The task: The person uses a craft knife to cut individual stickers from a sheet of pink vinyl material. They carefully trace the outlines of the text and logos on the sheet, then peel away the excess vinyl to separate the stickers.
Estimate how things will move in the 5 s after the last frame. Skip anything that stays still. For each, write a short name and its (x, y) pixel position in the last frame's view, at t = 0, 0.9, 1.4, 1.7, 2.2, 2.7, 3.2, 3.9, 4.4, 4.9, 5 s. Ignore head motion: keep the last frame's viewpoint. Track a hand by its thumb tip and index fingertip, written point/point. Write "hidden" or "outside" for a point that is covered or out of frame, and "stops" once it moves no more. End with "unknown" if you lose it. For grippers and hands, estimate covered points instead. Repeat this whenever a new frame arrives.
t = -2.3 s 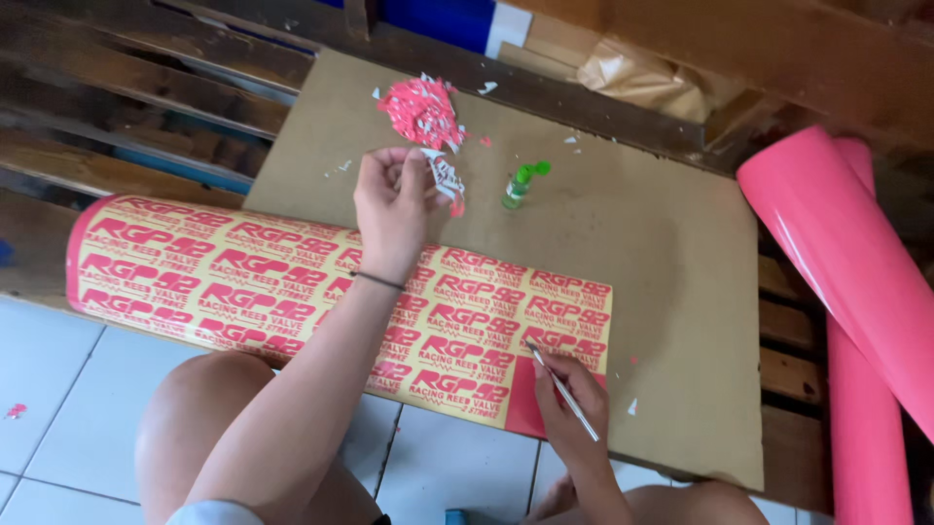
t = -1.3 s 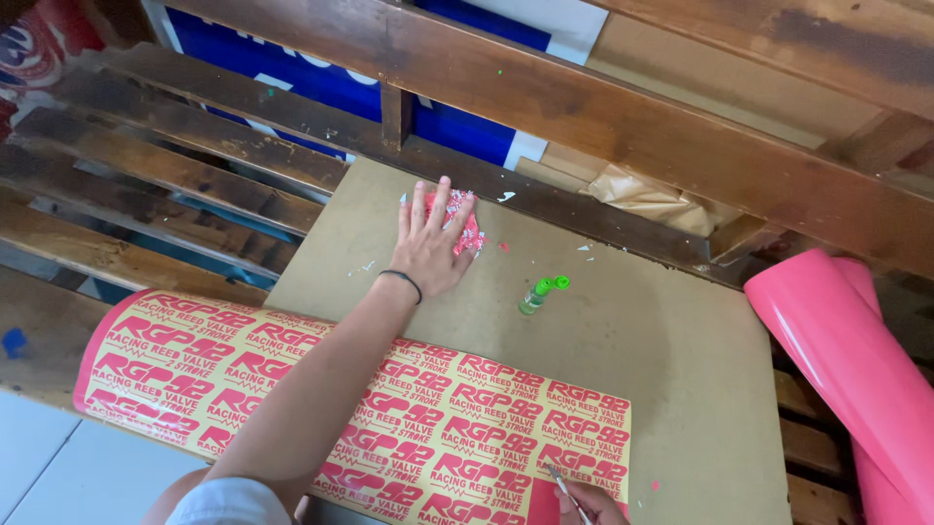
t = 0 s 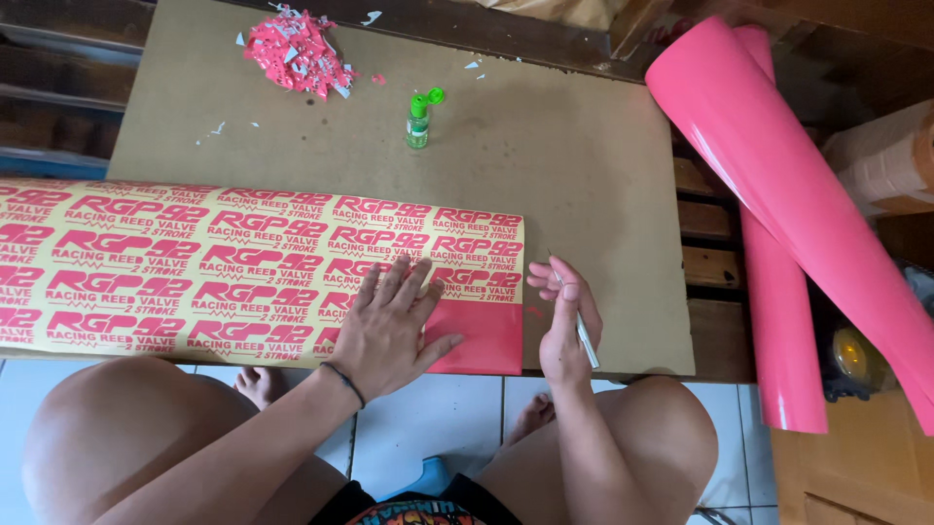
silver craft knife: (581, 330) (572, 321) (570, 318) (569, 316) (576, 297) (521, 303) stops
small green flip-cap bottle: (419, 124) (419, 124) (428, 117) (418, 122) (436, 158) stops
pink and yellow vinyl sticker sheet: (255, 277) (227, 267) (227, 267) (227, 267) (227, 267) (251, 266) (257, 268) (268, 271) stops
left hand: (462, 342)/(439, 284) (430, 136)/(417, 100) (434, 134)/(425, 110) (425, 126)/(402, 99) (454, 170)/(420, 103) (474, 364)/(451, 312) (509, 360)/(475, 297) (496, 358)/(457, 298) (533, 376)/(507, 307) (513, 378)/(492, 311) (520, 373)/(496, 311)
right hand: (572, 290)/(553, 262) (556, 282)/(548, 263) (554, 282)/(545, 263) (553, 277)/(542, 261) (533, 278)/(547, 250) (482, 349)/(492, 261) (484, 351)/(491, 263) stops

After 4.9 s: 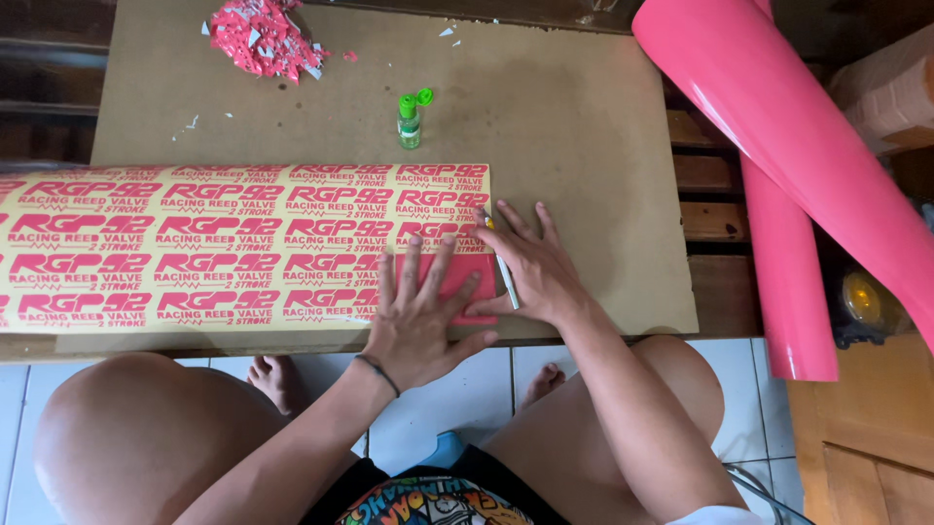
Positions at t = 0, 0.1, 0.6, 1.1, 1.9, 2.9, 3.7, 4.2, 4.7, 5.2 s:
left hand: (500, 341)/(477, 276) (506, 335)/(481, 276) (454, 315)/(398, 259) (512, 346)/(482, 273) (474, 322)/(435, 259) (514, 351)/(491, 277) (448, 322)/(399, 263) (531, 319)/(502, 267) (493, 321)/(454, 260) (481, 330)/(452, 279)

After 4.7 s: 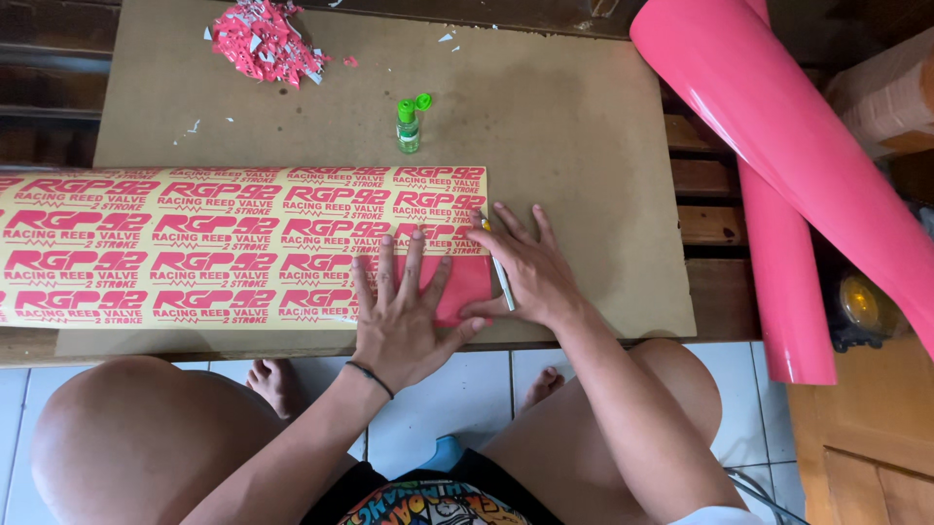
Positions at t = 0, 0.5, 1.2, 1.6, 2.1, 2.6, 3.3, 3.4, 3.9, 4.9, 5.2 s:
silver craft knife: (499, 268) (501, 269) (500, 271) (556, 264) (542, 318) (560, 313) (555, 319) (550, 323) (543, 325) (531, 307) (531, 308)
strip of excess pink vinyl with white underside: (464, 284) (464, 284) (464, 284) (464, 284) (464, 284) (464, 284) (464, 284) (464, 284) (488, 274) (483, 270) (484, 266)
left hand: (489, 323)/(450, 262) (477, 332)/(448, 281) (516, 327)/(493, 271) (490, 333)/(477, 282) (501, 345)/(491, 291) (502, 342)/(489, 288) (497, 333)/(482, 287) (497, 332)/(482, 282) (486, 310)/(483, 278) (485, 279)/(479, 281) (477, 275)/(469, 281)
right hand: (464, 321)/(469, 234) (465, 317)/(471, 233) (464, 319)/(468, 231) (536, 247)/(527, 204) (515, 303)/(516, 280) (519, 300)/(521, 294) (514, 300)/(516, 297) (511, 300)/(512, 298) (505, 300)/(505, 294) (511, 283)/(512, 268) (506, 284)/(510, 269)

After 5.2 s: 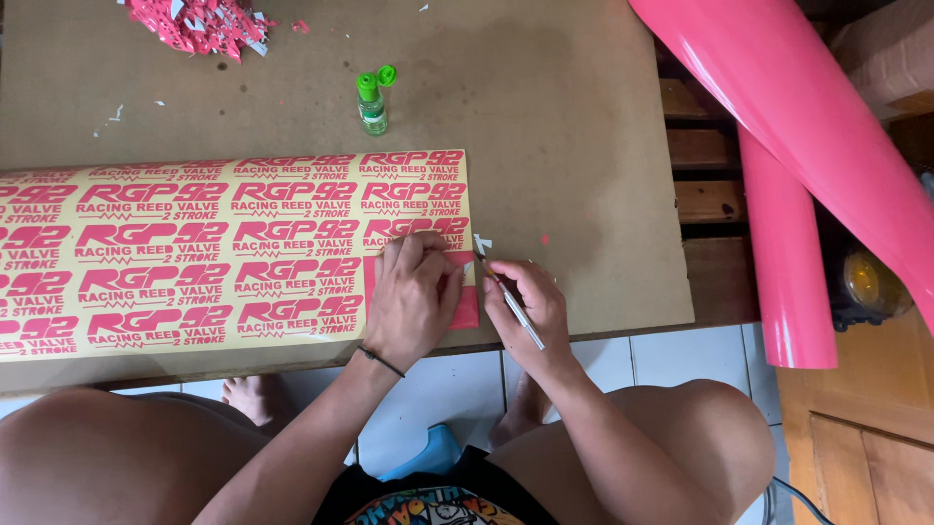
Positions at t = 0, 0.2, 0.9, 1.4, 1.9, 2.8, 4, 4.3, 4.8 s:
silver craft knife: (515, 306) (517, 308) (503, 353) (502, 345) (513, 311) (500, 316) (510, 323) (490, 331) (490, 329)
strip of excess pink vinyl with white underside: (461, 268) (461, 267) (453, 265) (448, 265) (444, 265) (442, 266) (440, 265) (438, 267) (433, 266)
left hand: (456, 271)/(447, 278) (452, 269)/(445, 278) (436, 256)/(434, 267) (434, 262)/(427, 263) (428, 257)/(425, 259) (427, 255)/(423, 258) (423, 254)/(421, 259) stops
right hand: (488, 281)/(491, 265) (489, 283)/(489, 269) (475, 319)/(473, 293) (474, 316)/(477, 289) (482, 281)/(488, 281) (477, 280)/(478, 281) (472, 291)/(474, 284) (460, 297)/(461, 292) (458, 296)/(461, 290)

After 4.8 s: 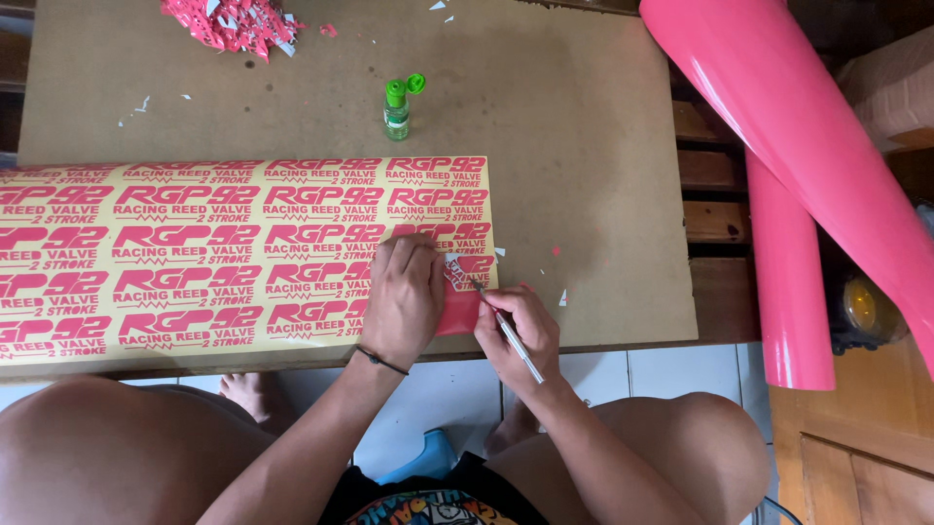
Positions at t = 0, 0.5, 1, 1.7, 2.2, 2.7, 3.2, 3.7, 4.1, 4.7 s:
silver craft knife: (512, 337) (502, 332) (502, 341) (500, 340) (498, 342) (495, 341) (496, 342) (492, 341) (492, 341) (506, 329)
strip of excess pink vinyl with white underside: (455, 273) (453, 271) (449, 273) (443, 269) (439, 267) stops
left hand: (440, 257)/(439, 264) (439, 256)/(435, 263) (434, 259)/(432, 261) (428, 254)/(424, 258) (420, 249)/(418, 255) (419, 249)/(417, 254) (418, 247)/(415, 255) (421, 251)/(419, 256) (417, 247)/(415, 254) (414, 248)/(413, 255)
right hand: (483, 304)/(486, 298) (479, 302)/(482, 291) (472, 306)/(474, 304) (468, 309)/(470, 305) (463, 312)/(464, 306) (463, 311)/(464, 306) (462, 312)/(461, 306) (463, 310)/(462, 305) (463, 310)/(462, 307) (480, 299)/(483, 295)

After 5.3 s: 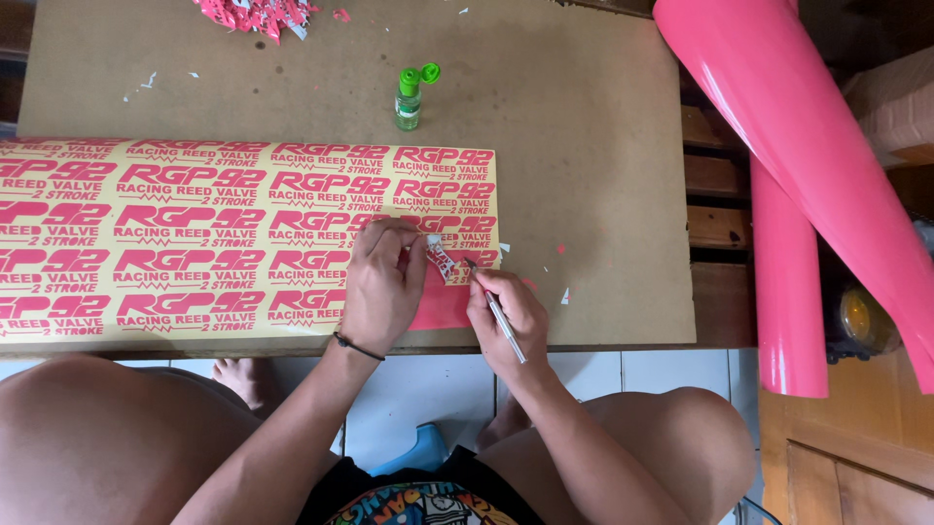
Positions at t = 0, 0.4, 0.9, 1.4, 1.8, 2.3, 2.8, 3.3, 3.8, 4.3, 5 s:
strip of excess pink vinyl with white underside: (441, 258) (439, 259) (437, 259) (438, 258) (438, 258) (437, 260) (434, 258) (432, 257) (425, 255) (425, 253) (414, 253)
left hand: (418, 240)/(418, 248) (418, 238)/(415, 245) (414, 236)/(410, 246) (415, 238)/(412, 247) (416, 238)/(413, 247) (414, 237)/(411, 248) (413, 236)/(410, 245) (405, 234)/(404, 245) (394, 230)/(395, 242) (397, 227)/(396, 238) (381, 227)/(380, 239)
right hand: (477, 286)/(477, 280) (468, 293)/(468, 280) (480, 292)/(480, 283) (476, 280)/(477, 271) (477, 281)/(478, 269) (466, 295)/(468, 288) (469, 296)/(470, 287) (468, 295)/(469, 289) (463, 297)/(461, 289) (472, 295)/(472, 284) (462, 280)/(463, 267)

